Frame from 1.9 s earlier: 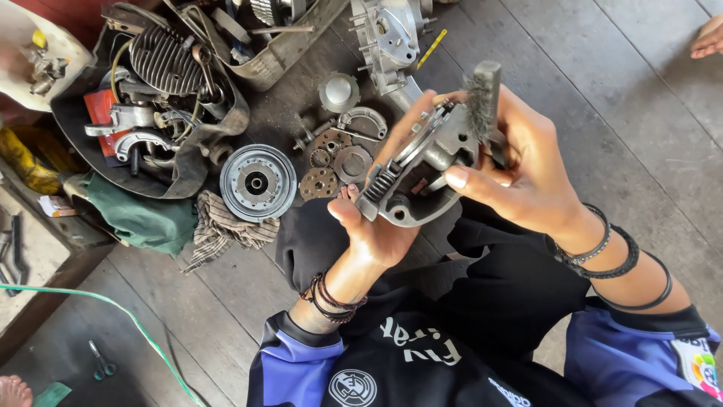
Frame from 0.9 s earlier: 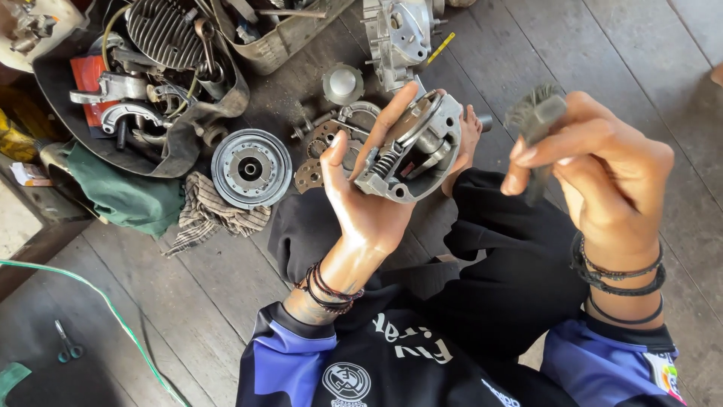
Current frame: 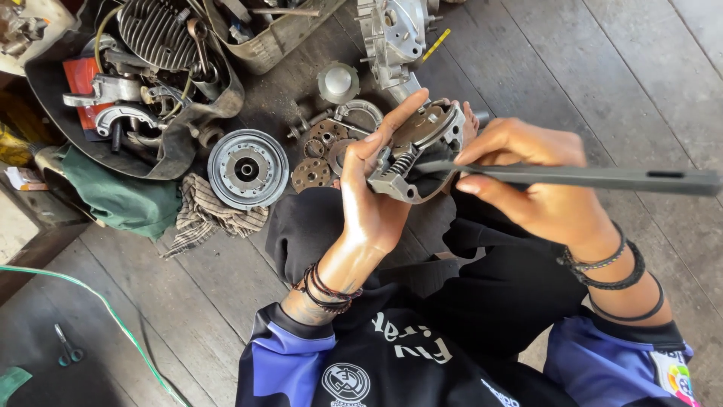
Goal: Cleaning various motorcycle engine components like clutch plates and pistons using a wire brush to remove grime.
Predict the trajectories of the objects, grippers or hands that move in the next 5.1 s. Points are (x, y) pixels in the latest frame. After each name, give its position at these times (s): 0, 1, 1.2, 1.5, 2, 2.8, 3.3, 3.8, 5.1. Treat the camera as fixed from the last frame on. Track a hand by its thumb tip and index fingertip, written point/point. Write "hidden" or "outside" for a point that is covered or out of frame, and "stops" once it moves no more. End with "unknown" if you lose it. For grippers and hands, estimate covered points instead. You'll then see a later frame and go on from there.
metal gear selector housing with spring: (419, 151) (423, 154) (422, 153) (421, 152) (426, 153) (455, 201) (459, 208) (457, 215) (450, 212)
dark-handled wire brush: (554, 176) (563, 155) (564, 161) (575, 158) (566, 179) (615, 170) (617, 187) (593, 230) (592, 230)
left hand: (374, 141)/(427, 97) (380, 139)/(435, 93) (378, 141)/(434, 95) (378, 140)/(432, 91) (382, 140)/(436, 93) (418, 197)/(474, 94) (410, 210)/(499, 143) (393, 198)/(505, 165) (384, 186)/(497, 156)
right hand: (465, 181)/(473, 162) (495, 156)/(518, 156) (464, 174)/(482, 167) (512, 142)/(529, 136) (478, 166)/(494, 162) (610, 168)/(616, 145) (639, 196)/(677, 145) (577, 237)/(621, 201) (589, 233)/(627, 206)

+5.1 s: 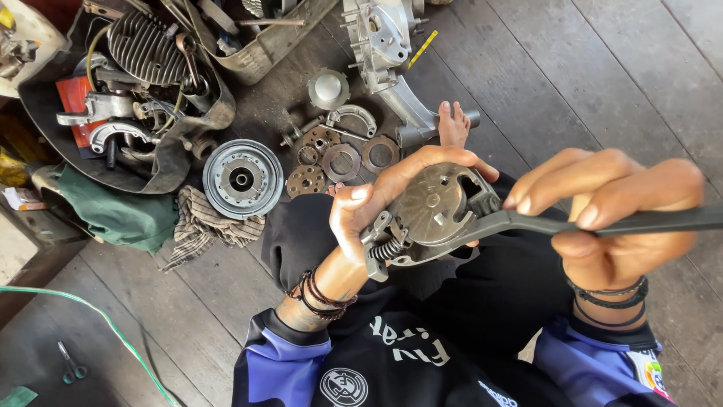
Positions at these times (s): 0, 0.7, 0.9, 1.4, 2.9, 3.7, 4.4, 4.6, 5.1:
metal gear selector housing with spring: (432, 215) (431, 214) (429, 212) (415, 199) (427, 194) (417, 184) (462, 164) stops
dark-handled wire brush: (571, 227) (575, 223) (582, 204) (571, 206) (542, 232) (530, 125) (516, 129) (512, 134) (514, 127)
left hand: (364, 191)/(476, 157) (363, 189)/(474, 156) (360, 191)/(474, 153) (339, 172)/(451, 132) (353, 181)/(456, 131) (348, 185)/(436, 106) (465, 230)/(456, 118) (462, 240)/(460, 119) (468, 238)/(459, 121)
right hand: (568, 231)/(603, 203) (561, 226)/(596, 201) (608, 197)/(642, 173) (558, 202)/(603, 175) (491, 247)/(518, 225) (468, 170)/(477, 113) (445, 188)/(473, 110) (452, 196)/(472, 121) (463, 195)/(463, 124)

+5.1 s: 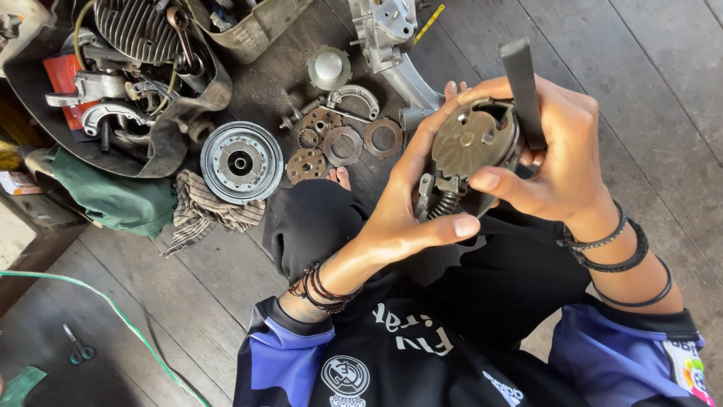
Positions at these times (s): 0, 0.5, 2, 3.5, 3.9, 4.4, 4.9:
metal gear selector housing with spring: (471, 154) (480, 157) (481, 160) (493, 165) (512, 170) (512, 191) (509, 199)
dark-handled wire brush: (526, 107) (551, 99) (535, 116) (558, 115) (548, 116) (513, 149) (517, 165)
left hand: (474, 229)/(466, 102) (469, 234)/(478, 107) (480, 236)/(474, 125) (472, 227)/(490, 135) (485, 219)/(502, 141) (486, 238)/(497, 159) (482, 245)/(505, 157)
right hand: (469, 183)/(470, 104) (482, 166)/(481, 108) (471, 161)/(484, 111) (496, 177)/(507, 119) (490, 185)/(552, 140) (503, 186)/(556, 152) (542, 196)/(571, 168)

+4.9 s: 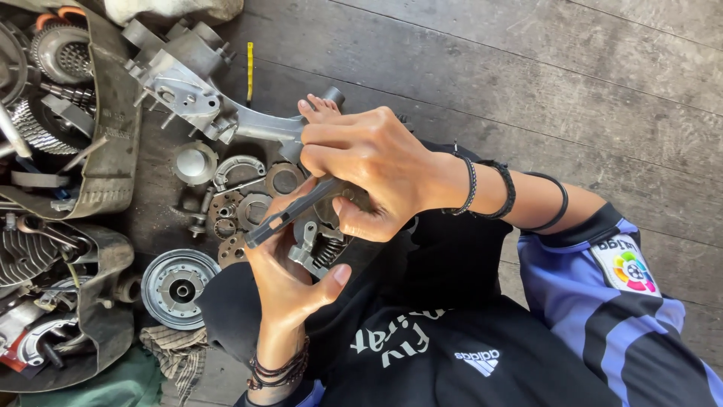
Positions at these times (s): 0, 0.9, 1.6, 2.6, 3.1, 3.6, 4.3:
metal gear selector housing with spring: (330, 226) (330, 253) (336, 230) (334, 214) (327, 232) (330, 239) (333, 259)
dark-handled wire brush: (299, 208) (311, 238) (305, 210) (305, 171) (309, 182) (313, 190) (333, 211)
left hand: (345, 271)/(315, 186) (343, 291)/(289, 164) (340, 270)/(289, 169) (334, 245)/(295, 168) (325, 258)/(274, 180) (327, 268)/(271, 189) (297, 283)/(291, 183)
right hand: (345, 210)/(341, 178) (367, 227)/(355, 207) (342, 223)/(338, 196) (321, 232)/(330, 185) (323, 222)/(323, 203) (332, 224)/(322, 208) (327, 233)/(328, 231)

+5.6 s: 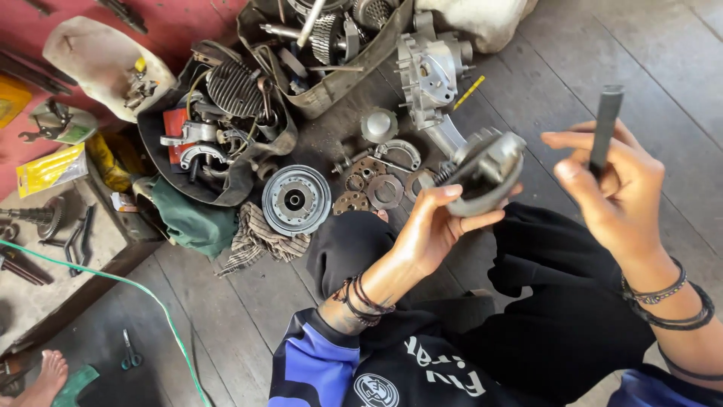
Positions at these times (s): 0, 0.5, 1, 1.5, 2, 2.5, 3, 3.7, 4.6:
metal gear selector housing with spring: (482, 172) (500, 132) (542, 152) (478, 177) (492, 202) (519, 228) (518, 218) (525, 215) (522, 211)
dark-handled wire brush: (602, 138) (640, 187) (688, 233) (576, 217) (584, 234) (566, 218) (564, 221) (575, 248) (576, 267)
left hand: (453, 188)/(491, 168) (499, 179)/(510, 114) (521, 193)/(524, 74) (460, 168)/(486, 122) (492, 216)/(503, 156) (545, 278)/(544, 181) (529, 235)/(541, 178) (519, 214)/(540, 181) (513, 208)/(539, 179)
right hand: (561, 165)/(551, 144) (649, 173)/(614, 159) (689, 267)/(668, 232) (587, 239)/(572, 207) (583, 238)/(580, 231) (568, 239)/(534, 242) (543, 248)/(526, 236) (514, 236)/(557, 186) (515, 258)/(555, 184)

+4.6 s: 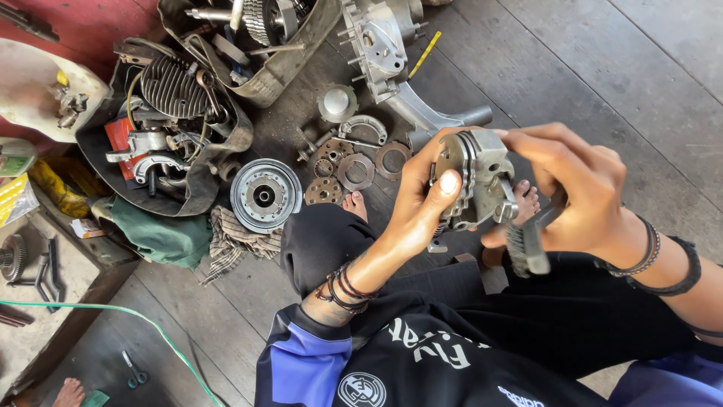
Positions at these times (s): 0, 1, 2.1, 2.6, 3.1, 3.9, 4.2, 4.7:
metal gear selector housing with spring: (472, 179) (411, 176) (470, 216) (441, 190) (445, 190) (448, 190) (429, 174) (451, 185)
dark-handled wire brush: (540, 226) (527, 176) (552, 206) (542, 130) (523, 172) (527, 181) (502, 186) (527, 150)
left hand: (459, 178)/(489, 139) (450, 214)/(412, 127) (517, 252)/(493, 174) (473, 243)/(451, 151) (464, 213)/(453, 123) (449, 188)/(453, 116) (394, 146)/(432, 105) (450, 161)/(473, 126)
right hand: (479, 226)/(508, 141) (523, 189)/(529, 189) (532, 205)/(545, 178) (549, 142)/(545, 129) (534, 177)/(529, 177) (529, 171)/(529, 176) (514, 188)/(510, 193) (534, 162)/(527, 149)

